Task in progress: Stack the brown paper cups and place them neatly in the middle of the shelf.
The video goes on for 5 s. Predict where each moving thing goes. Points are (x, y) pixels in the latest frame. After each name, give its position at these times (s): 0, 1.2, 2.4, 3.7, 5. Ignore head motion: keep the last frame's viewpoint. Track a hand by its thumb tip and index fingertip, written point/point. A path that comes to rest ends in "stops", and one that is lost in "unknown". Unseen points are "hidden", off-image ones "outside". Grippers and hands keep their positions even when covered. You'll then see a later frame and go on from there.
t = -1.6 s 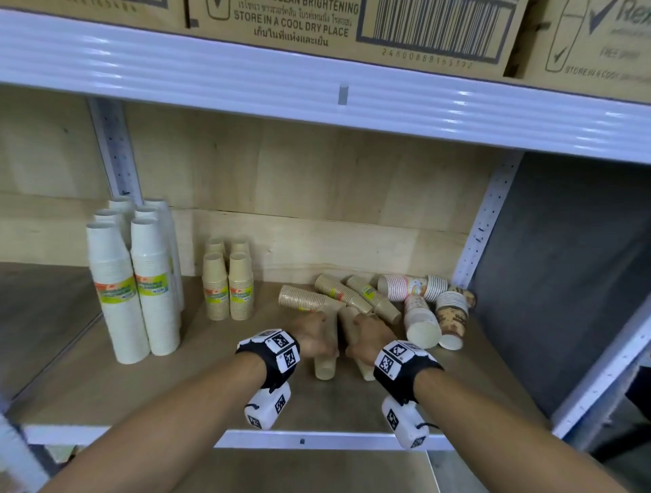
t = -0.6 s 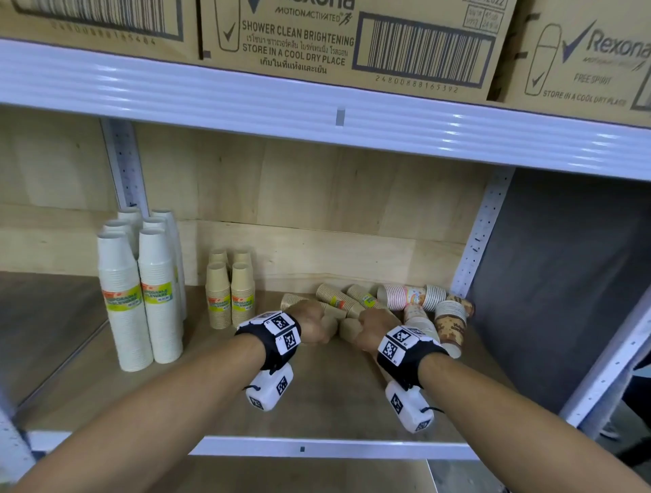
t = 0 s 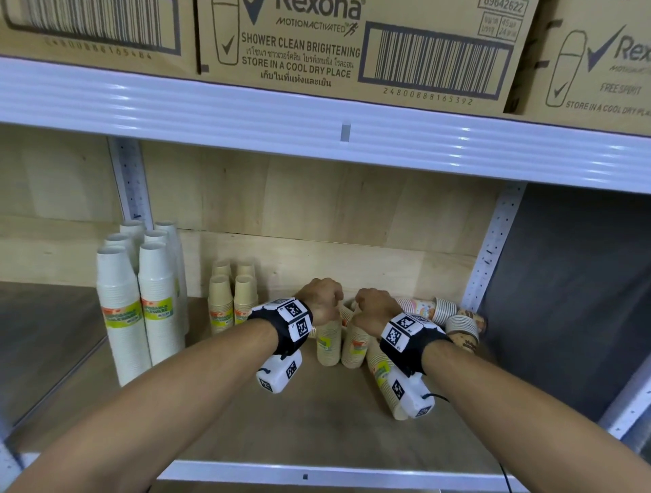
brown paper cup stack: (329, 337) (334, 333) (227, 326) (228, 313) (228, 313)
brown paper cup stack: (355, 342) (356, 338) (258, 325) (248, 322) (248, 322)
brown paper cup stack: (384, 378) (384, 378) (384, 378) (384, 378) (380, 359)
left hand: (336, 310)/(341, 296) (347, 304)/(347, 297) (234, 296)/(234, 289) (297, 282)/(301, 268) (330, 343)/(339, 330)
right hand: (357, 320)/(355, 307) (358, 308)/(358, 306) (254, 301)/(262, 292) (330, 301)/(339, 291) (364, 365)/(384, 346)

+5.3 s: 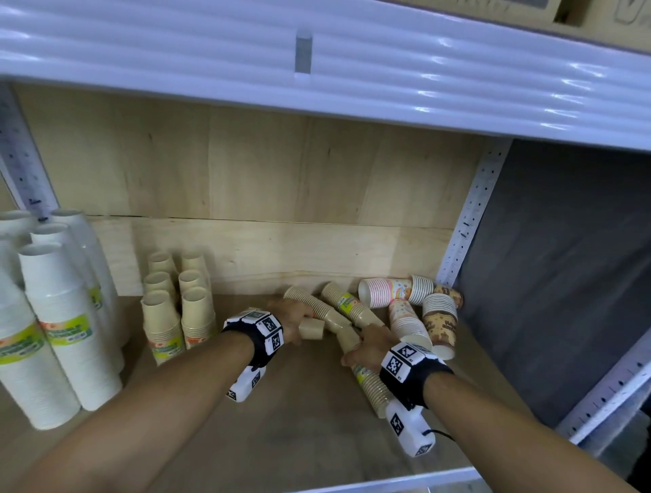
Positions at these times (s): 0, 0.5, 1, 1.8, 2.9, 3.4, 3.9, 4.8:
brown paper cup stack: (290, 322) (293, 317) (298, 327) (300, 332) (259, 354) (165, 382) (139, 387) (140, 340)
brown paper cup stack: (366, 373) (346, 342) (328, 331) (329, 338) (302, 355) (212, 375) (183, 377) (182, 326)
left hand: (300, 341)/(309, 322) (306, 320)/(304, 293) (308, 328)/(303, 303) (320, 293)/(313, 277) (262, 312)/(270, 303) (161, 337)/(169, 326) (139, 341)/(163, 328) (225, 287)/(234, 272)
right hand: (342, 361)/(361, 340) (327, 331)/(350, 296) (320, 325)/(339, 292) (316, 299)/(333, 291) (291, 314)/(300, 303) (205, 340)/(212, 320) (179, 341)/(189, 327) (248, 293)/(257, 283)

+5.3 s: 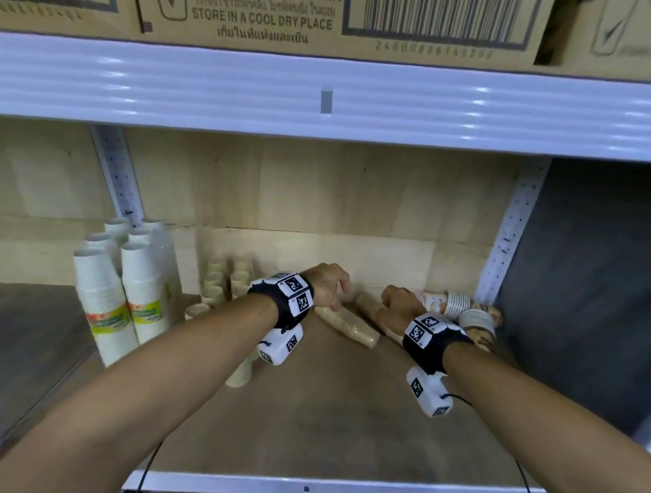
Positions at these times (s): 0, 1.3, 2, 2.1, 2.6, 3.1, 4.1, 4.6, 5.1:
brown paper cup stack: (348, 324) (355, 318) (346, 312) (347, 315) (346, 325) (347, 329) (346, 330) (317, 344) (233, 377)
brown paper cup stack: (374, 310) (381, 313) (381, 326) (381, 329) (373, 333) (373, 334) (373, 334) (348, 352) (273, 375)
left hand: (340, 308)/(346, 292) (360, 334)/(375, 324) (357, 304)/(355, 284) (356, 306)/(353, 285) (360, 307)/(354, 289) (361, 292)/(359, 281) (358, 296)/(364, 286) (329, 310)/(331, 302) (239, 336)/(237, 329)
right hand: (371, 305)/(381, 300) (389, 318)/(397, 312) (391, 304)/(386, 291) (387, 304)/(380, 290) (370, 301)/(374, 292) (375, 299)/(375, 293) (375, 303)/(381, 297) (340, 312)/(343, 311) (269, 334)/(270, 332)

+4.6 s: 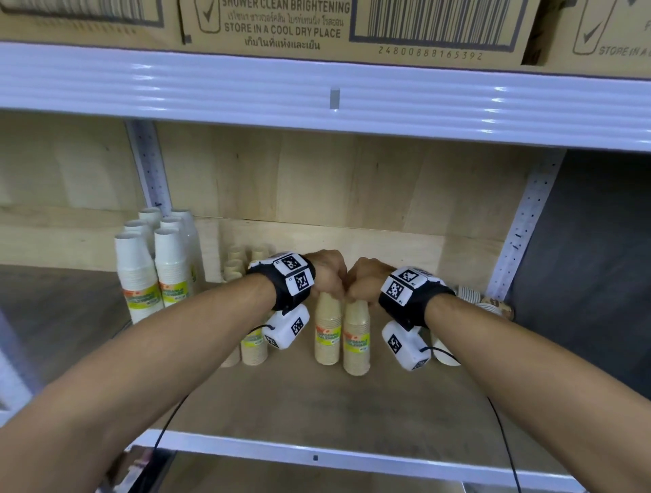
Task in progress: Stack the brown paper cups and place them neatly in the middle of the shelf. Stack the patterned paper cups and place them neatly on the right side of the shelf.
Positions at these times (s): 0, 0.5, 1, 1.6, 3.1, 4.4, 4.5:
brown paper cup stack: (328, 328) (250, 354) (208, 353) (211, 343) stops
brown paper cup stack: (356, 336) (285, 353) (244, 350) (236, 332) stops
pink patterned cup stack: hidden hidden hidden hidden (450, 331) (442, 321) (440, 317)
left hand: (339, 295)/(341, 289) (256, 315)/(254, 310) (207, 322)/(214, 319) (221, 289)/(239, 285) (454, 316)/(435, 309) (460, 337)/(444, 312) (452, 336)/(443, 310)
right hand: (349, 298)/(352, 298) (282, 314)/(283, 313) (235, 321)/(238, 312) (242, 295)/(247, 288) (477, 337)/(508, 305) (478, 327)/(502, 315) (478, 317)/(497, 310)

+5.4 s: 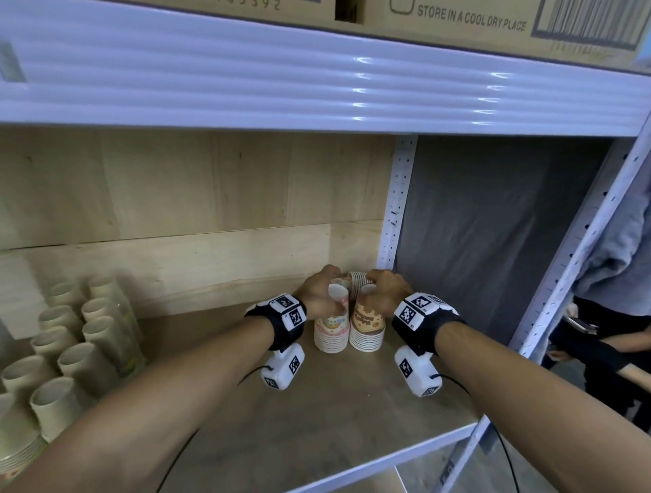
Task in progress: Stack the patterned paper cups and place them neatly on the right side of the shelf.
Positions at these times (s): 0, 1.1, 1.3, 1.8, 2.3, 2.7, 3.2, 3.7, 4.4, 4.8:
pink patterned cup stack: (332, 319) (252, 330) (215, 334) (193, 345) (170, 357) (173, 331) stops
brown patterned cup stack: (367, 321) (299, 326) (263, 329) (219, 346) (217, 342) (218, 316) stops
pink patterned cup stack: (317, 287) (317, 287) (317, 287) (317, 287) (317, 287) (317, 287) (338, 278) (342, 271) (343, 276) (330, 276)
left hand: (343, 311)/(339, 273) (261, 304)/(257, 286) (224, 310)/(214, 298) unknown
right hand: (362, 295)/(363, 287) (299, 303)/(300, 297) (266, 304)/(262, 296) (215, 323)/(213, 308) (205, 317)/(207, 286) (292, 277)/(296, 249) (357, 300)/(368, 260) (372, 304)/(375, 266) (376, 298)/(378, 275) (373, 293)/(377, 272)

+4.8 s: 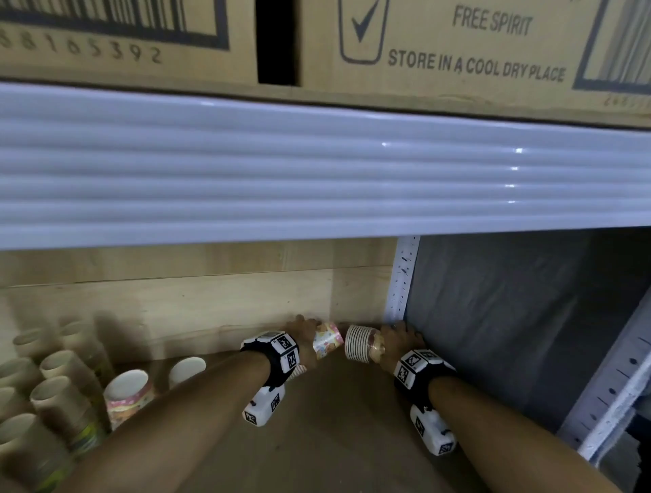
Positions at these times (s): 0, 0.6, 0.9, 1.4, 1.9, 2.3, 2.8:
pink patterned cup stack: (317, 346) (307, 360) (306, 371) (301, 391) (301, 385) (295, 351) (293, 342)
brown patterned cup stack: (368, 345) (348, 359) (345, 374) (344, 386) (344, 382) (336, 352) (329, 340)
left hand: (319, 362)/(321, 322) (321, 366)/(307, 328) (324, 378)/(307, 343) (325, 338)/(310, 304) (319, 336)/(310, 317) (309, 317)/(303, 299) (306, 318)/(302, 314)
right hand: (378, 351)/(384, 325) (346, 346)/(353, 321) (335, 355)/(344, 331) (326, 338)/(344, 328) (334, 336)/(341, 327) (334, 327)/(334, 319) (328, 316)/(322, 309)

